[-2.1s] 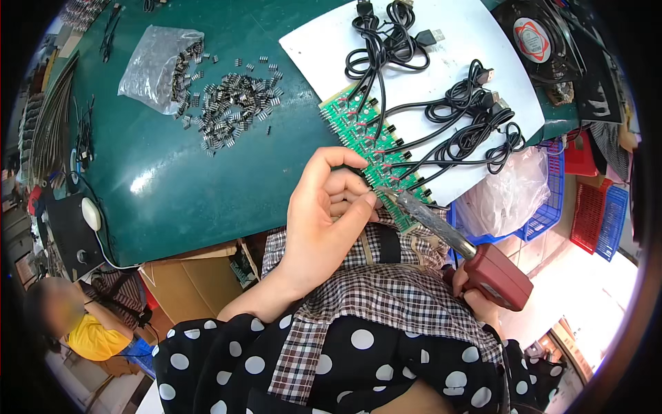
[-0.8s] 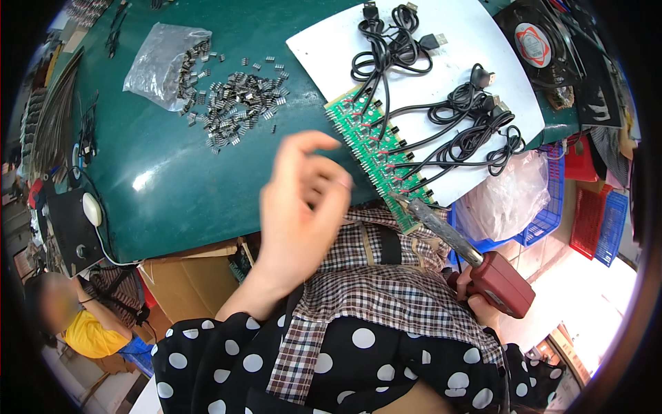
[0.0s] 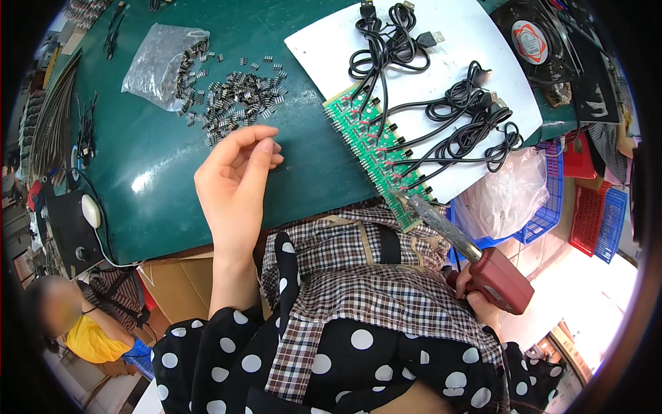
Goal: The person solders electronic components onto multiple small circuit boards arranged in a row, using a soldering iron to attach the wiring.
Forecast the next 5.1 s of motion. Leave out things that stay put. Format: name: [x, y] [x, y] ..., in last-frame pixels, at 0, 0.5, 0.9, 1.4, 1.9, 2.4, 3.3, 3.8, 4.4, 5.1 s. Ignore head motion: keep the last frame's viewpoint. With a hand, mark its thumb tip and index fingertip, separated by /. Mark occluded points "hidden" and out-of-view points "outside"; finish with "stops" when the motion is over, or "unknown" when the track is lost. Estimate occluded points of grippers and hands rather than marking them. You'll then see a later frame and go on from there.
red soldering gun: [492, 273] [499, 274] [496, 274] [492, 274] [488, 272] [486, 276] [487, 276] [486, 280] [593, 181] [489, 276]
small black pin connector: [275, 139] [378, 211] [382, 200] [381, 199] [382, 199] [382, 199] [381, 199] [380, 199] hidden hidden
left hand: [269, 144]/[272, 133] [367, 218]/[372, 205] [379, 210]/[381, 191] [378, 207]/[372, 180] [378, 207]/[372, 180] [378, 207]/[372, 180] [376, 207]/[368, 175] [377, 207]/[368, 173] [251, 122]/[237, 96] [253, 123]/[252, 114]
right hand: [453, 298]/[460, 280] [473, 305]/[469, 272] [469, 305]/[466, 271] [463, 301]/[462, 272] [453, 297]/[456, 277] [453, 301]/[459, 276] [454, 304]/[458, 279] [456, 303]/[462, 281] [573, 201]/[578, 187] [455, 293]/[465, 277]

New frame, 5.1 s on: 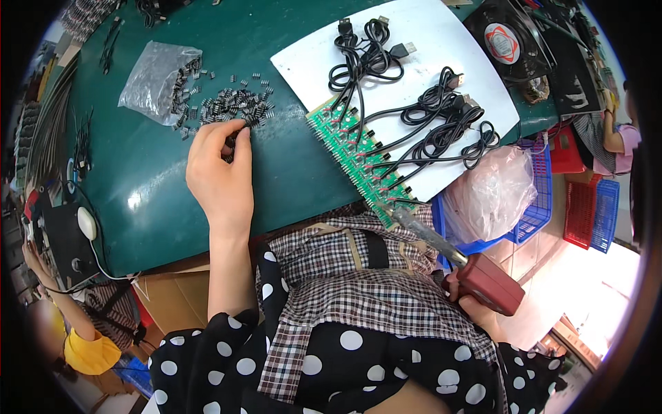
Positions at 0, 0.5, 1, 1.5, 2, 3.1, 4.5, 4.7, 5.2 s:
red soldering gun: [479, 277] [478, 277] [493, 266] [496, 255] [494, 262] [493, 244] [488, 284] [487, 280] [482, 278]
small black pin connector: hidden [239, 134] [254, 155] [250, 156] [247, 158] [259, 157] [369, 212] stops
left hand: [242, 135]/[241, 127] [240, 136]/[241, 126] [257, 164]/[252, 135] [256, 159]/[255, 153] [243, 173]/[247, 157] [279, 187]/[272, 180] [368, 217]/[351, 203] [368, 214]/[351, 200] unknown
right hand: [446, 296]/[455, 279] [447, 304]/[453, 276] [469, 299]/[458, 267] [475, 286]/[474, 257] [468, 294]/[465, 260] [473, 273]/[473, 244] [472, 317]/[457, 281] [467, 316]/[459, 275] [462, 310]/[457, 271]

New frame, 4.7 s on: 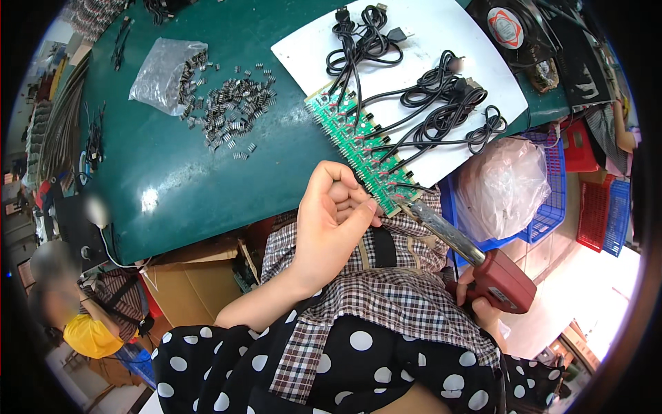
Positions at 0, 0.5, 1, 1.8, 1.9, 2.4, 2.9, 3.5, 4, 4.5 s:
small black pin connector: hidden hidden hidden hidden hidden [239, 152] [304, 193] [380, 207] stops
right hand: [475, 312]/[467, 268] [469, 305]/[465, 265] [462, 302]/[460, 271] [467, 307]/[460, 280] [468, 304]/[462, 275] [478, 303]/[465, 268] [473, 311]/[467, 273] [467, 308]/[465, 279] [460, 309]/[464, 283] [459, 309]/[466, 279]

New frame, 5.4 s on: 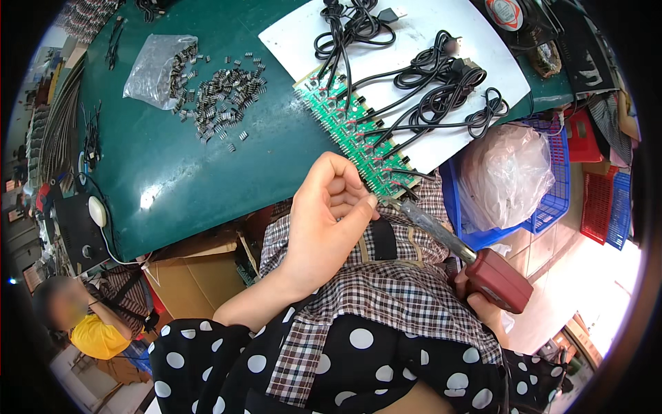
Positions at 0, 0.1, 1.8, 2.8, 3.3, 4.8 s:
red soldering gun: [489, 274] [490, 275] [487, 272] [553, 238] [551, 187] [561, 183]
narrow green circuit board panel with USB cables: [356, 136] [356, 136] [356, 136] [169, 272] hidden hidden
left hand: [372, 199]/[356, 186] [372, 199]/[356, 186] [371, 195]/[356, 182] [180, 285]/[124, 225] [145, 117]/[132, 85] unknown
right hand: [460, 306]/[468, 267] [459, 305]/[468, 269] [458, 299]/[471, 262] [524, 256]/[527, 212] [531, 207]/[538, 175] [544, 198]/[554, 176]

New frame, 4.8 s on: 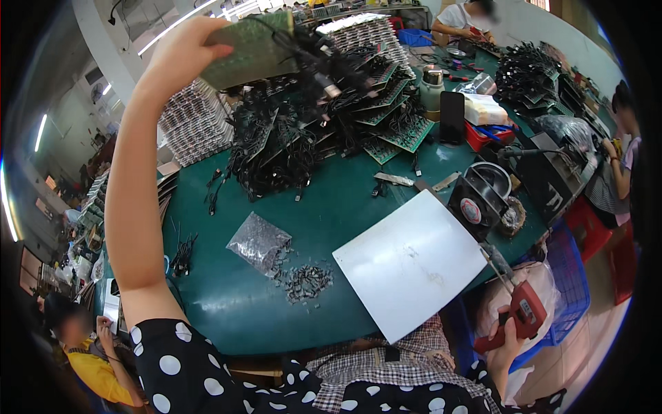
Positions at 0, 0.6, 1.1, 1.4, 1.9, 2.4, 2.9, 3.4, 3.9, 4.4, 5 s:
red soldering gun: [524, 303] [557, 340] [540, 328] [533, 332] [541, 352] [515, 338] [469, 330] [451, 325] [458, 341] [447, 340] [454, 341]
wide green circuit board panel with many USB cables: [253, 50] [392, 320] [384, 309] stops
small black pin connector: hidden hidden hidden hidden hidden [318, 300] [344, 312] [349, 303] stops
left hand: [225, 52]/[235, 36] [360, 313]/[383, 313] [351, 336]/[356, 318] [378, 355]/[378, 340] [405, 326]/[415, 316] [317, 306]/[315, 296] [342, 314]/[347, 310] [351, 311]/[352, 303] [352, 311]/[345, 303] stops
right hand: [509, 320]/[520, 301] [542, 350]/[554, 333] [523, 345]/[530, 321] [516, 349]/[525, 320] [524, 366]/[533, 340] [494, 362]/[502, 329] [451, 360]/[456, 328] [433, 351]/[439, 327] [436, 374]/[436, 357] [426, 370]/[427, 349] [429, 375]/[433, 349]

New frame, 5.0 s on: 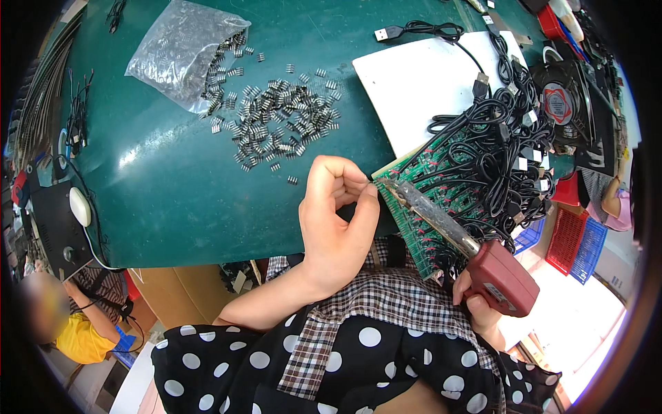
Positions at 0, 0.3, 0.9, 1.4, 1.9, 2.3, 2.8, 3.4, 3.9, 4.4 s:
small black pin connector: [293, 179] [293, 179] [293, 179] [293, 181] [293, 183] [327, 194] hidden hidden [323, 211] [380, 200]
left hand: [368, 186]/[357, 179] [368, 186]/[358, 179] [369, 186]/[358, 179] [337, 185]/[333, 164] [286, 188]/[283, 179] [318, 198]/[320, 184] [307, 188]/[315, 171] [288, 203]/[298, 186] [310, 214]/[317, 199] [374, 200]/[360, 166]
right hand: [457, 306]/[463, 265] [467, 303]/[469, 260] [457, 306]/[463, 272] [453, 305]/[464, 279] [454, 301]/[464, 272] [451, 299]/[458, 281] [455, 304]/[468, 265] [473, 306]/[473, 255] [466, 305]/[465, 260] [475, 307]/[469, 262]

